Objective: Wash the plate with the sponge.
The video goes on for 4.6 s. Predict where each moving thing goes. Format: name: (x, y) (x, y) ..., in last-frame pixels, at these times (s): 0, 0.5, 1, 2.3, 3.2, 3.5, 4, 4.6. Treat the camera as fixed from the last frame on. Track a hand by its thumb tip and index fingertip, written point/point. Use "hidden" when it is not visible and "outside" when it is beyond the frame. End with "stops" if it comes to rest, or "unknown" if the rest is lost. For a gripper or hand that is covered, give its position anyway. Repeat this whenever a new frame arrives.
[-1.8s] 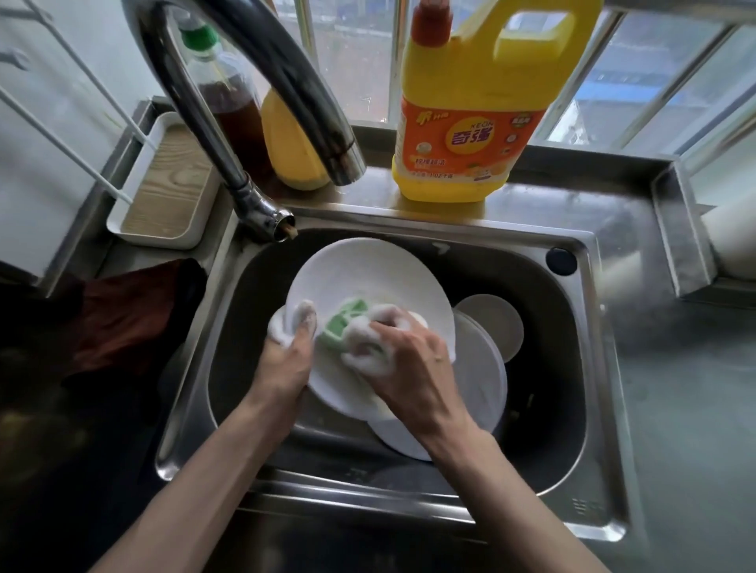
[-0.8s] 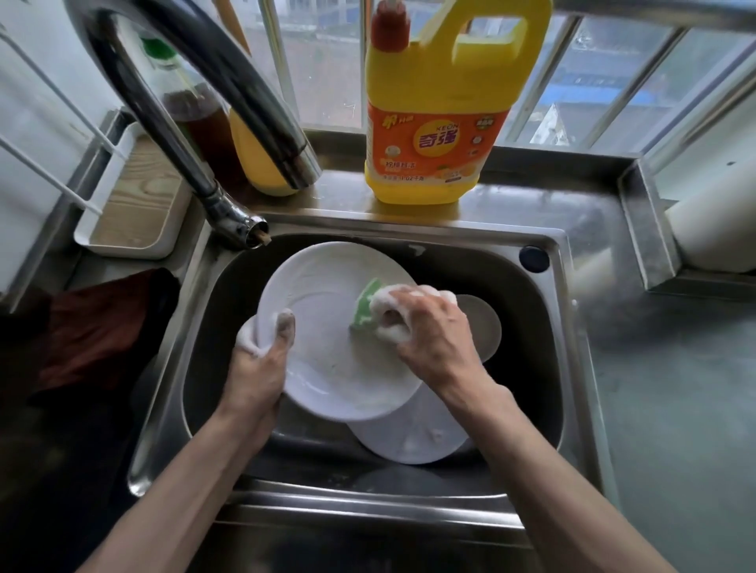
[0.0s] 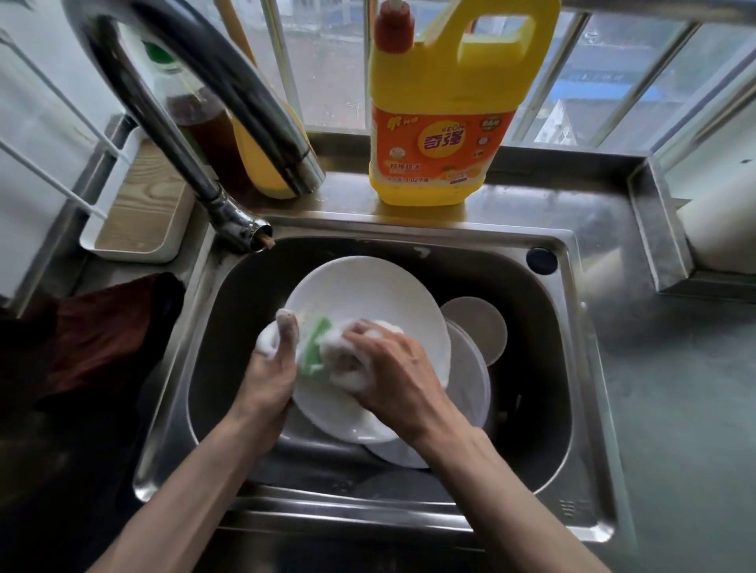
white plate: (366, 348) (344, 352) (354, 338) (340, 336) (349, 368) (353, 372) (356, 381) (346, 365)
green sponge: (321, 348) (417, 286) (389, 299) (346, 284) (363, 264) (333, 267) (349, 267) (363, 262)
left hand: (286, 313)/(319, 315) (304, 341)/(278, 322) (306, 325)/(310, 314) (305, 349)/(299, 324) (332, 364)/(332, 324) (346, 365)/(318, 327) (349, 364)/(344, 319) (335, 354)/(320, 322)
right hand: (335, 374)/(332, 361) (397, 307)/(419, 290) (381, 330)/(381, 294) (347, 322)/(338, 292) (350, 284)/(351, 260) (330, 279)/(329, 260) (337, 271)/(339, 259) (362, 273)/(354, 257)

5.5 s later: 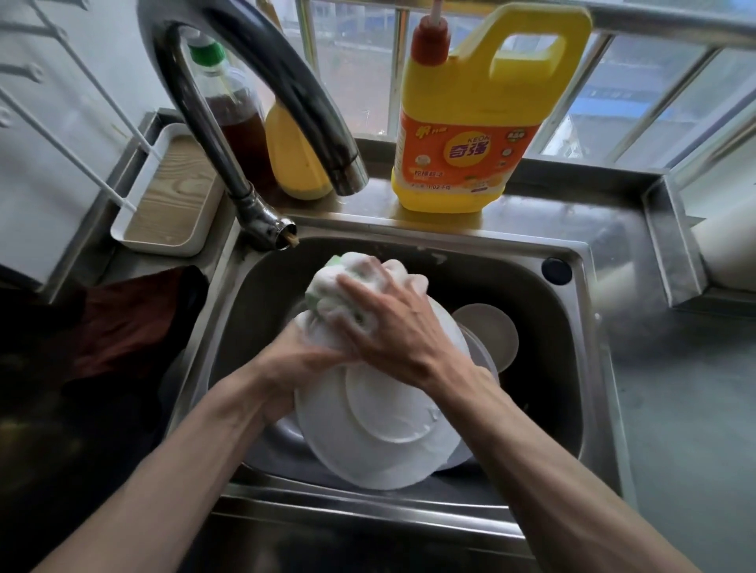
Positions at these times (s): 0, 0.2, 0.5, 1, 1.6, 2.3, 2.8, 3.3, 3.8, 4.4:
white plate: (382, 388) (382, 369) (364, 348) (380, 372) (360, 358) (375, 372) (372, 359) (373, 355) (368, 363) (364, 354)
green sponge: (337, 282) (359, 265) (431, 282) (331, 272) (369, 259) (338, 275) (369, 283) (360, 280) (374, 267) (424, 263)
left hand: (366, 357)/(368, 321) (368, 351)/(360, 310) (353, 346)/(342, 320) (372, 346)/(366, 313) (368, 351)/(347, 315) (376, 359)/(370, 320) (375, 341)/(343, 319) (371, 342)/(348, 318) (361, 362)/(342, 331) (354, 383)/(343, 344)
right hand: (330, 309)/(331, 283) (351, 280)/(351, 260) (429, 285)/(426, 270) (322, 301)/(323, 277) (362, 277)/(364, 252) (339, 303)/(327, 277) (360, 311)/(372, 269) (348, 294)/(358, 273) (363, 275)/(366, 263) (412, 265)/(418, 267)

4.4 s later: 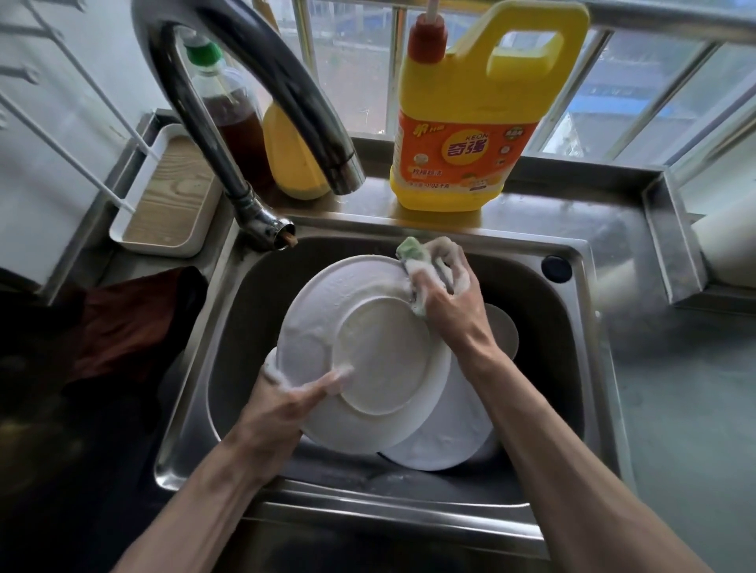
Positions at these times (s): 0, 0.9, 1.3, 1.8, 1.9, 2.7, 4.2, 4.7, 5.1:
white plate: (364, 353) (377, 357) (365, 355) (363, 345) (372, 351) (373, 371) (382, 366) (359, 347) (351, 330)
green sponge: (423, 262) (327, 299) (347, 301) (423, 266) (414, 263) (344, 285) (342, 282) (417, 295) (354, 334)
left hand: (354, 382)/(343, 343) (365, 343)/(356, 324) (355, 347)/(340, 323) (357, 369)/(341, 327) (360, 382)/(347, 334) (368, 367)/(348, 327) (375, 355)/(356, 314) (307, 316)/(318, 308) (305, 309)/(323, 295)
right hand: (411, 264)/(417, 266) (322, 318)/(310, 297) (343, 313)/(334, 293) (412, 271)/(418, 260) (400, 271)/(412, 251) (339, 298)/(338, 279) (333, 302)/(339, 277) (404, 305)/(412, 297) (343, 357)/(341, 335)

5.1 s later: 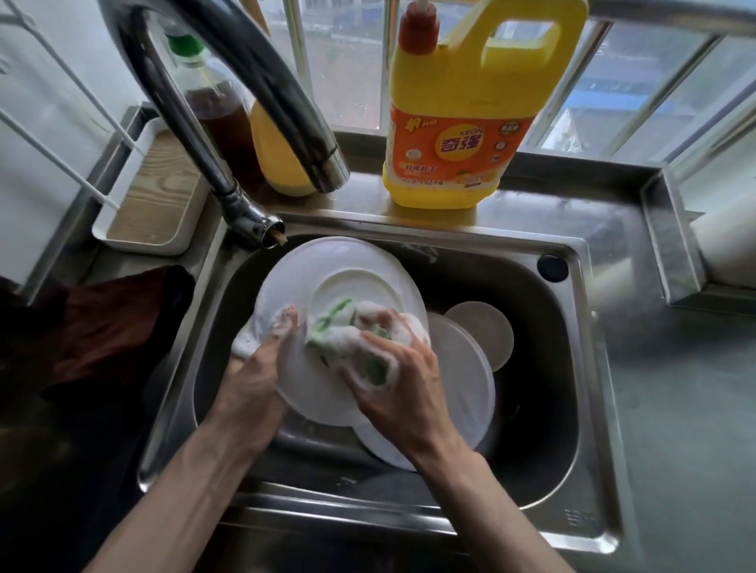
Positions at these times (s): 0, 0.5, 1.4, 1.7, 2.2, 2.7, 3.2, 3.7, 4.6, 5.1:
white plate: (341, 331) (344, 320) (335, 328) (332, 334) (344, 321) (347, 341) (334, 333) (335, 341) (352, 336) (327, 324)
green sponge: (344, 336) (367, 286) (389, 287) (331, 292) (395, 264) (336, 295) (390, 295) (370, 280) (348, 278) (394, 290)
left hand: (293, 310)/(312, 295) (297, 301)/(313, 287) (296, 314)/(306, 297) (291, 317)/(305, 302) (321, 346)/(306, 323) (338, 351)/(318, 325) (337, 363)/(327, 349) (342, 359)/(329, 347) (346, 341)/(338, 305) (320, 342)/(315, 310)
right hand: (333, 359)/(330, 336) (359, 301)/(387, 272) (377, 273)/(386, 277) (323, 310)/(326, 283) (376, 270)/(395, 249) (328, 314)/(331, 295) (370, 281)/(383, 283) (353, 272)/(368, 278) (334, 294)/(339, 279) (381, 290)/(394, 284)

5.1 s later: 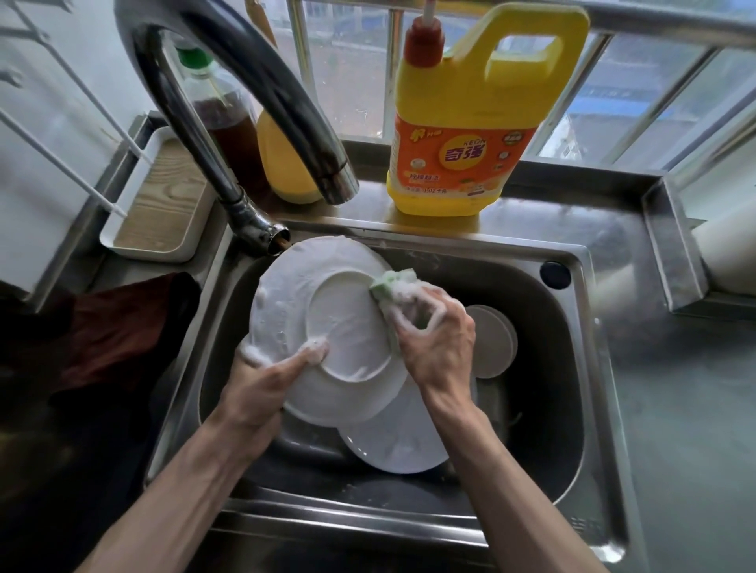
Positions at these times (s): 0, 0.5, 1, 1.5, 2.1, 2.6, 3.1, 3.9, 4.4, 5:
white plate: (332, 331) (348, 350) (356, 358) (355, 357) (341, 344) (318, 338) (327, 352) (290, 359) stops
green sponge: (398, 297) (370, 288) (407, 272) (367, 283) (351, 320) (347, 350) (393, 317) (400, 363) (415, 374) (427, 361)
left hand: (325, 349)/(320, 317) (341, 360)/(334, 331) (333, 355)/(335, 335) (344, 358)/(339, 322) (326, 350)/(329, 321) (314, 343)/(302, 328) (313, 360)/(307, 328) (284, 364)/(271, 324) (280, 366)/(269, 327) (286, 363)/(273, 323)
right hand: (385, 297)/(398, 290) (352, 291)/(367, 283) (394, 287)/(398, 274) (347, 289)/(363, 288) (348, 333)/(341, 322) (340, 367)/(340, 357) (380, 328)/(399, 302) (395, 329)/(403, 342) (387, 347)/(406, 352) (397, 351)/(409, 340)

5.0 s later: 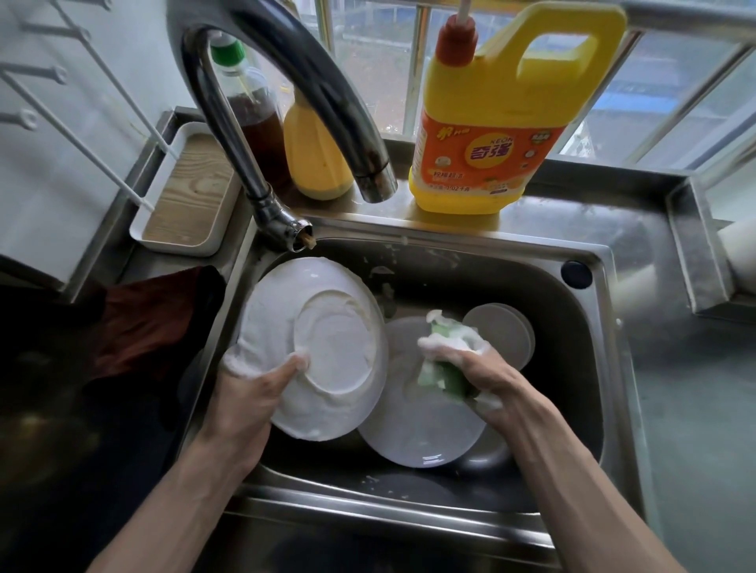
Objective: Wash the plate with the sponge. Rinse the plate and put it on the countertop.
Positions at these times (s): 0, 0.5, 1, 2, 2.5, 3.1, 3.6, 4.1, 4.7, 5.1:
white plate: (312, 348) (326, 344) (323, 348) (333, 336) (337, 330) (388, 343) (404, 340) (390, 335) (393, 326) (385, 327)
green sponge: (445, 358) (444, 349) (441, 346) (410, 345) (410, 345) hidden hidden hidden hidden hidden
left hand: (309, 357)/(296, 317) (333, 358)/(324, 332) (335, 372)/(322, 353) (344, 365)/(326, 352) (341, 370)/(334, 353) (356, 411)/(385, 353) (355, 323)/(347, 331) (322, 239)/(316, 246) (317, 239)/(318, 242) (317, 239)/(317, 240)
right hand: (417, 347)/(426, 336) (420, 338)/(422, 330) (436, 343)/(431, 359) (443, 332)/(440, 361) (413, 349)/(412, 311) (447, 333)/(442, 317) (464, 325)/(462, 308) (452, 316)/(449, 300) (450, 308)/(446, 293) (443, 308)/(439, 295)

